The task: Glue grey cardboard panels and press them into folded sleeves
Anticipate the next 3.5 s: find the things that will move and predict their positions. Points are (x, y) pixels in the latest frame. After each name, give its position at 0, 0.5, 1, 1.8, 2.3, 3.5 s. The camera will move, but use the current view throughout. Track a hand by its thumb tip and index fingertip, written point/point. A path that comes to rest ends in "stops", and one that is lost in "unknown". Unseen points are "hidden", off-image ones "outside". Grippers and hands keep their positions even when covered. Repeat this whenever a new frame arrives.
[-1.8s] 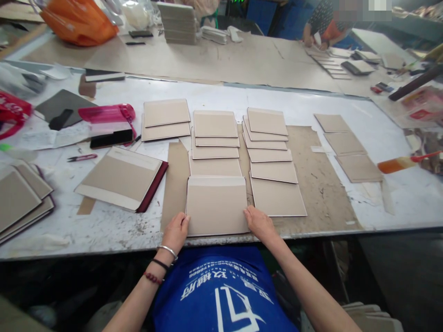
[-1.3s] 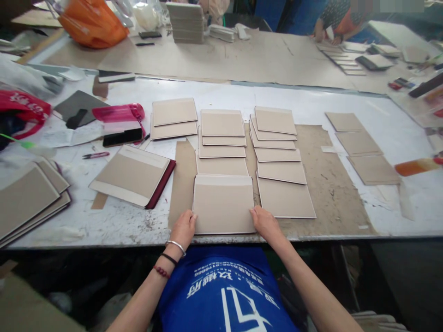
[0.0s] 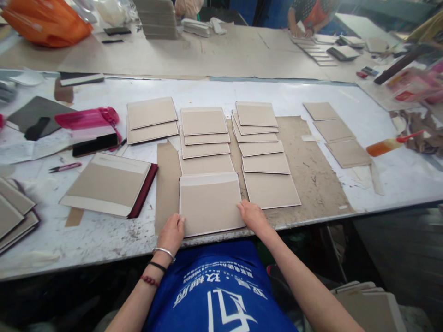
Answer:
left hand: (183, 219)/(181, 225) (182, 219)/(182, 225) (183, 218)/(181, 226) (183, 219)/(181, 226) (183, 219)/(181, 226) (183, 220)/(183, 213)

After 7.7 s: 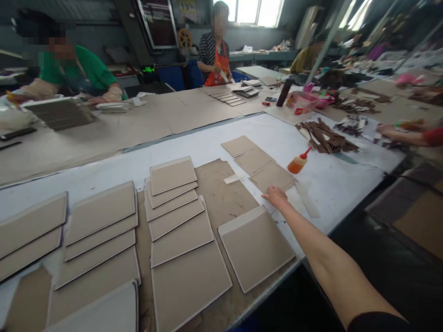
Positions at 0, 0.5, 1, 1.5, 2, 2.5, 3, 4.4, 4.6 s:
thin beige cardboard sheet: (273, 178) (260, 189) (196, 253) outside outside outside outside stops
right hand: (263, 195)/(269, 191) (280, 185)/(279, 185) unknown

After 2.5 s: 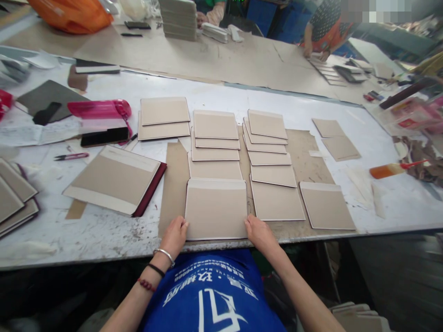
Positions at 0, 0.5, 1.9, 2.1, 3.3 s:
left hand: (187, 222)/(185, 229) (186, 223)/(184, 229) (187, 222)/(183, 229) (187, 222)/(184, 229) (189, 227)/(212, 220)

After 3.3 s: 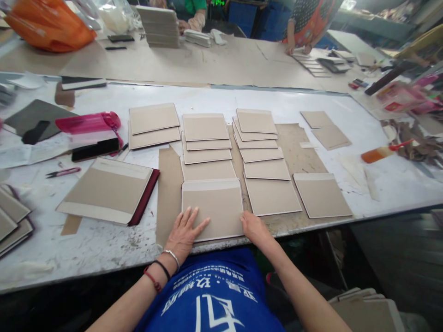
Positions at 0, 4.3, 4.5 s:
thin beige cardboard sheet: (213, 213) (323, 185) (323, 185)
thin beige cardboard sheet: (332, 137) hidden (299, 173)

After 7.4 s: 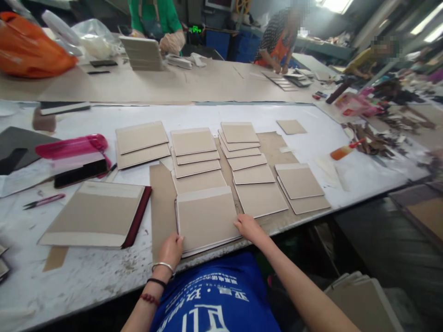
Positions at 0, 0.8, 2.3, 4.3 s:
left hand: (181, 237)/(182, 244) (182, 237)/(182, 246) (182, 237)/(182, 243) (205, 221)/(205, 207)
right hand: (236, 223)/(237, 224) (236, 223)/(236, 223) (237, 223)/(238, 224) (224, 209)/(229, 196)

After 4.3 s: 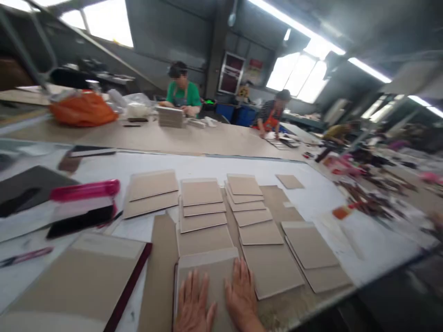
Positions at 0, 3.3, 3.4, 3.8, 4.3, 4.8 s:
thin beige cardboard sheet: (215, 290) (302, 231) stops
thin beige cardboard sheet: (290, 182) (300, 191) (301, 195) (286, 236) (219, 289) (216, 308)
right hand: (231, 281)/(236, 262) (315, 205)/(308, 198) (316, 210)/(309, 203) (307, 252)/(293, 242) unknown

